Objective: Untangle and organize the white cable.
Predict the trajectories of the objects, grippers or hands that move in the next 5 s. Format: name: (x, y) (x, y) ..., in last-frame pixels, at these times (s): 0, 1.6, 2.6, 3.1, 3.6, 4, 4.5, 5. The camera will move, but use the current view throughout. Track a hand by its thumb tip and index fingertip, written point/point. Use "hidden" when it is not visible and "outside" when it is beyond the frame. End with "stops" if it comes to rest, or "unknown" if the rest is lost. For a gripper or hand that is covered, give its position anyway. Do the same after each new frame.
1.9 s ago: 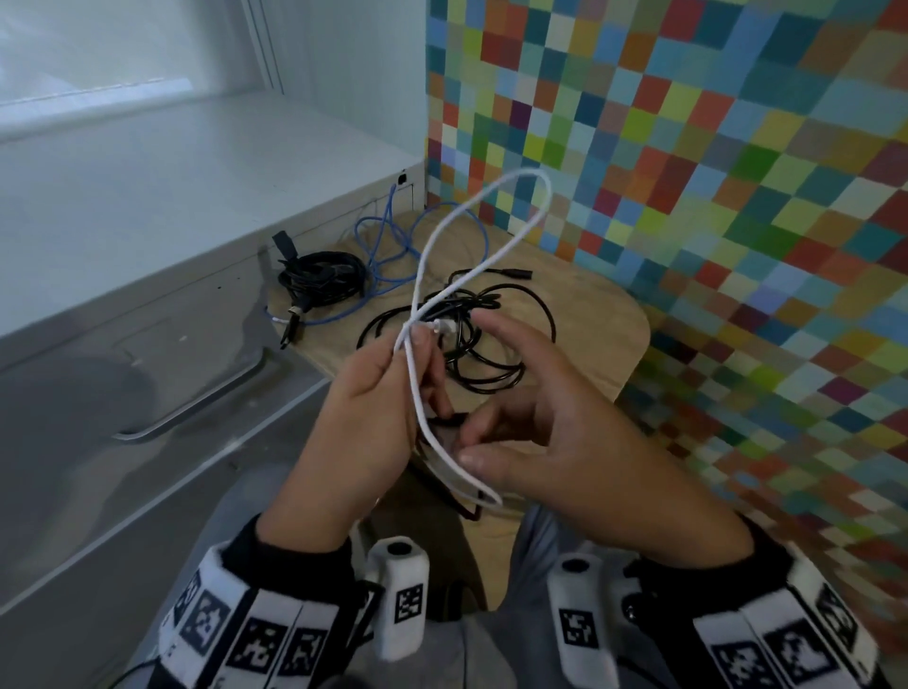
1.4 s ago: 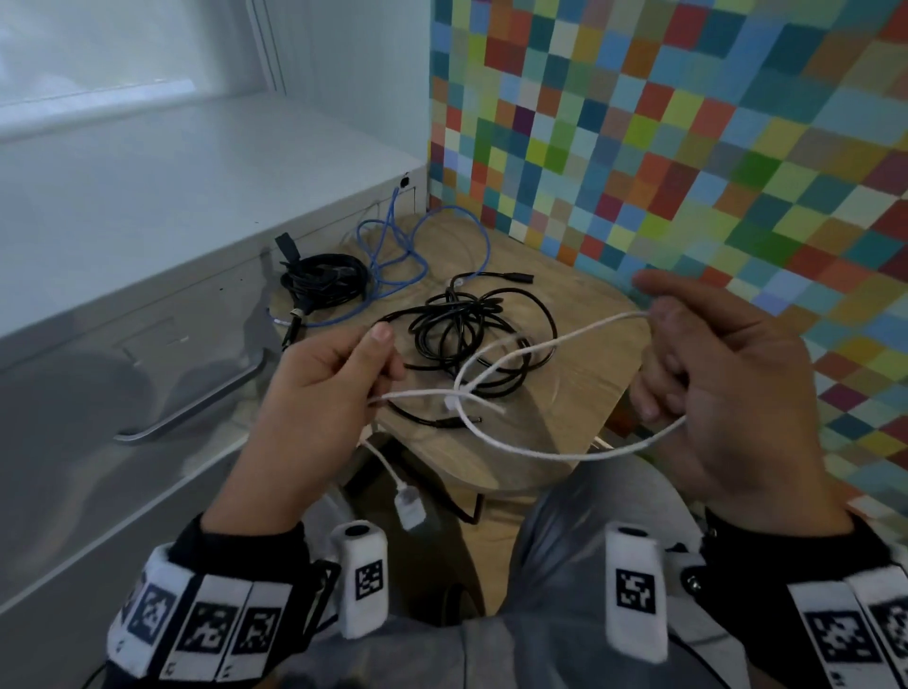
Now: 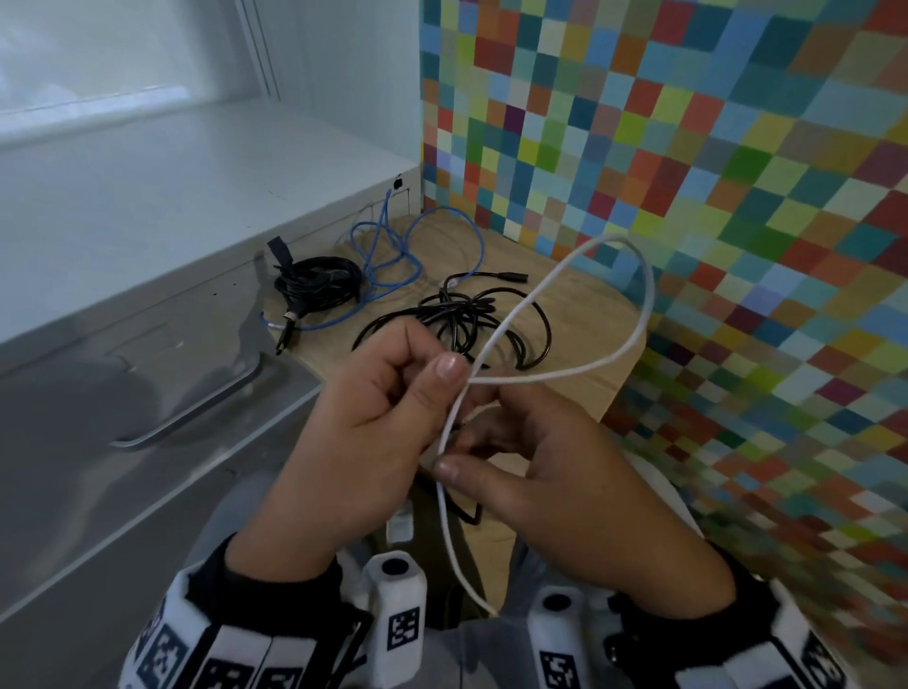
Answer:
white charging cable with power adapter: (475, 378) (463, 388) (391, 310) (478, 384) (460, 419) (364, 322) (473, 406) (420, 378)
left hand: (457, 356)/(445, 398) (449, 372)/(439, 389) (350, 328)/(375, 355) (465, 389)/(479, 411) (444, 404)/(458, 455) (330, 323)/(357, 341) (465, 413)/(468, 450) (370, 344)/(398, 356)
right hand: (435, 461)/(438, 423) (476, 376)/(463, 335) (558, 389)/(534, 384) (461, 459)/(449, 461) (545, 393)/(537, 388) (540, 393)/(529, 391) (469, 436)/(473, 435) (543, 349)/(541, 365)

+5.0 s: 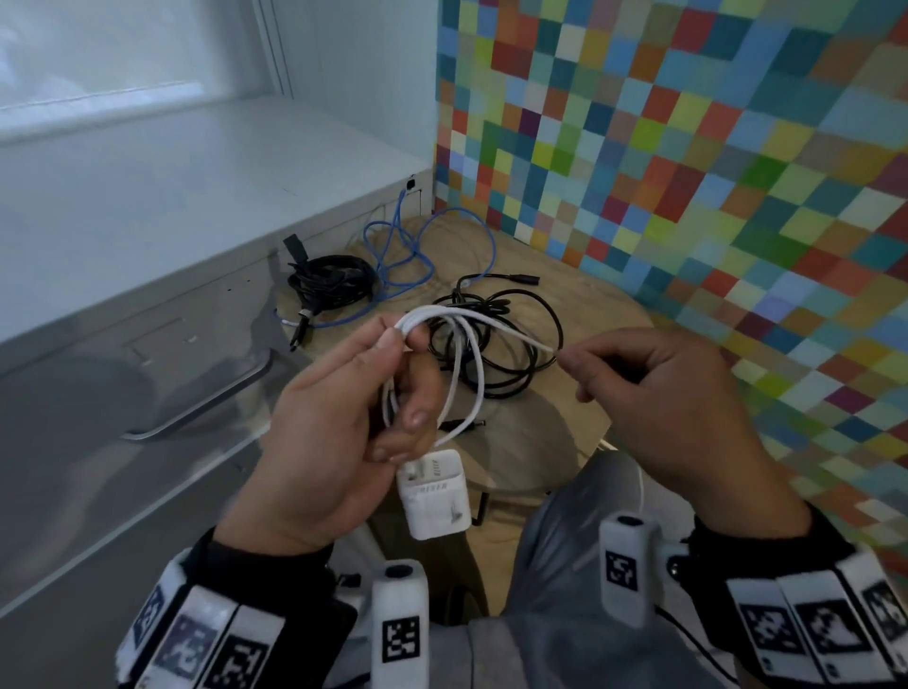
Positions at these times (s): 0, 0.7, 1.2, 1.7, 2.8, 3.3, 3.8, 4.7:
white charging cable with power adapter: (443, 376) (497, 385) (503, 420) (504, 397) (439, 375) (478, 379) (476, 377) (447, 323)
left hand: (396, 341)/(424, 354) (480, 392)/(491, 421) (472, 384)/(488, 419) (475, 363)/(487, 403) (397, 331)/(423, 363) (421, 331)/(460, 362) (436, 337)/(460, 355) (385, 288)/(418, 303)
right hand: (563, 350)/(561, 365) (481, 457)/(464, 460) (527, 366)/(494, 361) (480, 426)/(473, 406) (530, 390)/(516, 380) (502, 386)/(473, 380) (507, 386)/(480, 384) (441, 451)/(443, 367)

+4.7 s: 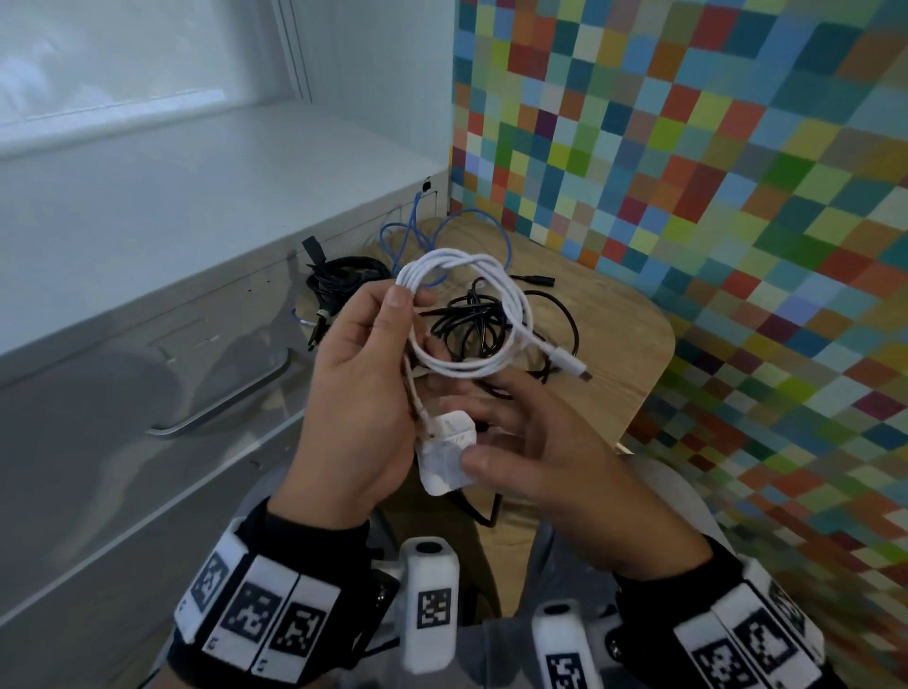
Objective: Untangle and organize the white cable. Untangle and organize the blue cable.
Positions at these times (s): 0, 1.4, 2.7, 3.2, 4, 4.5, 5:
white charging cable with power adapter: (463, 324) (329, 331) (418, 354) stops
blue ethernet cable: (414, 236) (414, 236) (452, 224) (456, 213) (479, 160) (521, 200) (484, 159)
left hand: (401, 290)/(434, 304) (264, 333)/(271, 327) (442, 260)/(433, 243) (446, 290)/(440, 285) (457, 151)/(479, 149) (518, 207)/(537, 193) (449, 149)/(439, 110)
right hand: (455, 451)/(458, 367) (397, 347)/(389, 324) (516, 337)/(514, 298) (532, 333)/(531, 299) (517, 313)/(520, 271) (491, 264)/(500, 201) (538, 208)/(507, 157)

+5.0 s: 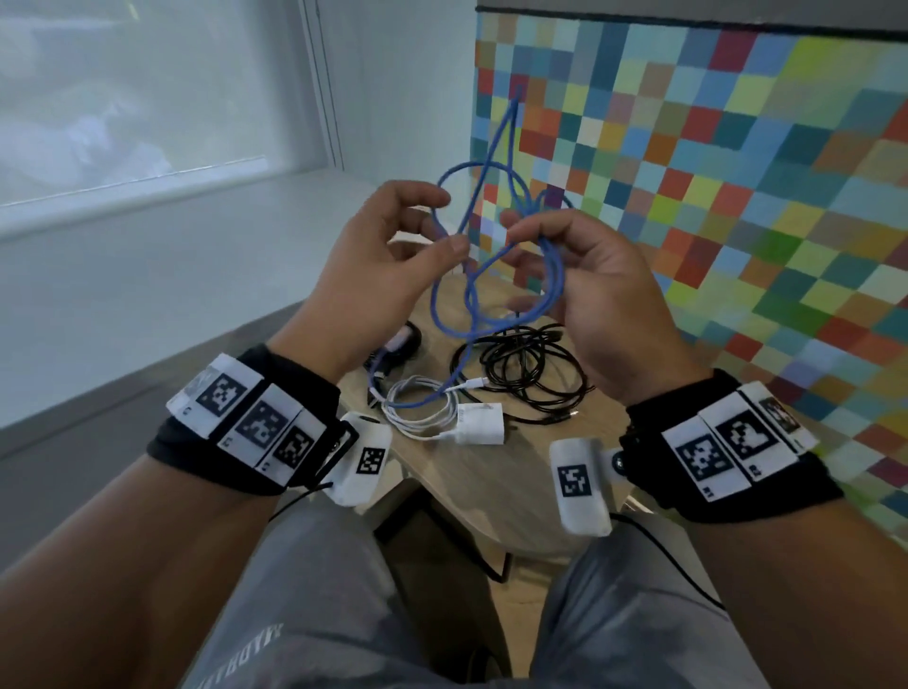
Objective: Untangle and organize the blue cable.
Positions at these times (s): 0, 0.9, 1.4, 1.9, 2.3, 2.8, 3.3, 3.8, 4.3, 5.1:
blue ethernet cable: (490, 263) (425, 360) (356, 431) (308, 433) (275, 413) (253, 438) (287, 462) (322, 449) (351, 443) (247, 502)
left hand: (463, 238)/(455, 206) (383, 329)/(394, 305) (338, 414)/(327, 375) (349, 496)/(350, 477) (205, 417)/(225, 414) (237, 435)/(247, 433) (281, 456)/(275, 427) (95, 426)/(116, 407) (222, 460)/(259, 442) (153, 426)/(175, 431)
right hand: (542, 285)/(512, 247) (532, 294)/(505, 296) (426, 392)/(411, 394) (371, 421)/(379, 389) (409, 407)/(401, 357) (372, 413)/(337, 402) (393, 416)/(348, 416) (519, 372)/(490, 359) (499, 382)/(463, 367) (440, 408)/(397, 417)

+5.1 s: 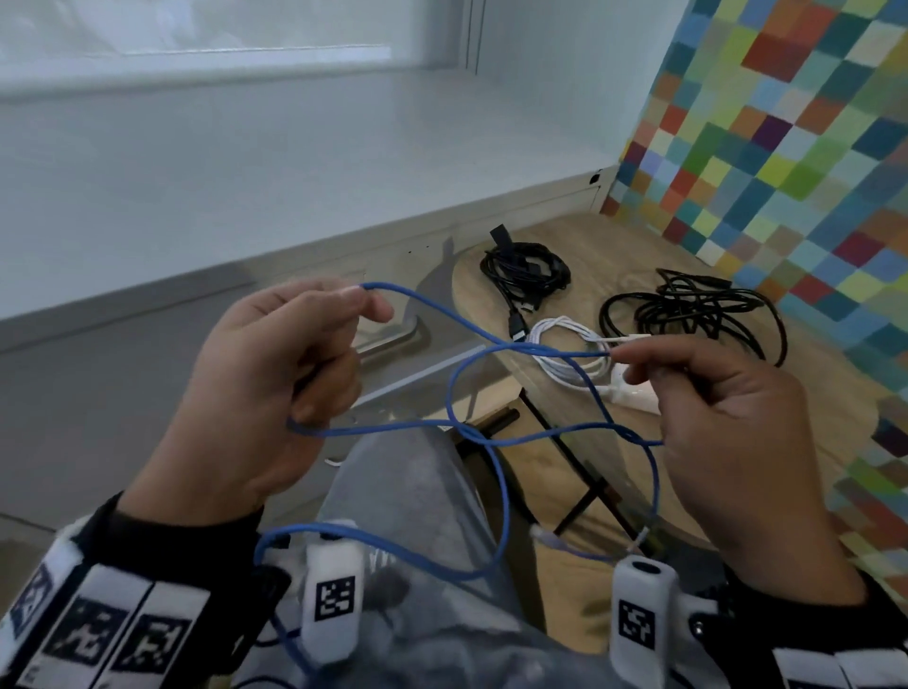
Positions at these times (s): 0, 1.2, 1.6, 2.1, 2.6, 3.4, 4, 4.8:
blue ethernet cable: (482, 419) (537, 395) (478, 371) (524, 398) (574, 380) (533, 349) (519, 400) (509, 382)
left hand: (355, 307)/(374, 318) (511, 395)/(524, 373) (311, 261)/(345, 281) (422, 314)/(469, 295) (430, 354)/(447, 332) (224, 234)/(241, 283) (413, 319)/(393, 345) (378, 308)/(380, 308)
right hand: (655, 358)/(617, 357) (540, 401)/(527, 406) (573, 408)/(560, 408) (528, 428)/(512, 398) (580, 402)/(558, 375) (651, 377)/(630, 360) (592, 380)/(560, 383) (648, 364)/(612, 358)

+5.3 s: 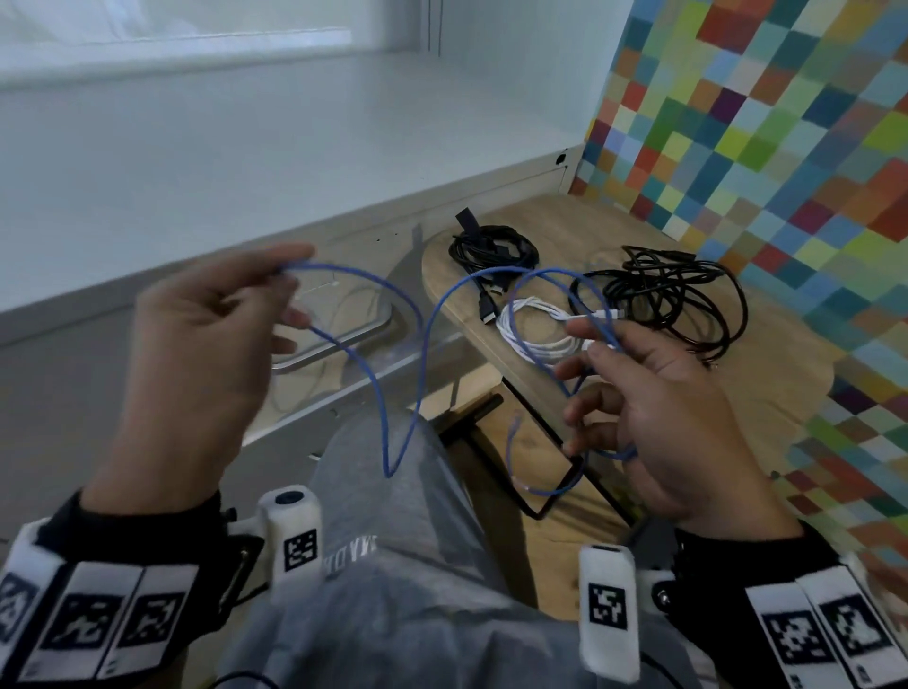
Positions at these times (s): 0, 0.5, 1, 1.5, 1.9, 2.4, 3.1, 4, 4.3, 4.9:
blue ethernet cable: (433, 334) (477, 392) (504, 345) (444, 354) (480, 361) (479, 406) (505, 398) (470, 372) (386, 398) (417, 420)
left hand: (283, 282)/(311, 249) (461, 364)/(497, 365) (371, 322)/(376, 329) (272, 271)/(282, 269) (280, 285)/(292, 276) (360, 295)/(384, 285) (334, 281)/(352, 276) (210, 246)/(228, 236) (118, 207)/(144, 205) (339, 279)/(357, 280)
right hand: (587, 347)/(562, 332) (491, 402)/(485, 405) (611, 323)/(597, 325) (601, 381)/(580, 325) (667, 347)/(655, 274) (546, 389)/(536, 366) (539, 374)/(525, 393) (643, 351)/(621, 331) (632, 328)/(608, 364) (555, 376)/(541, 350)

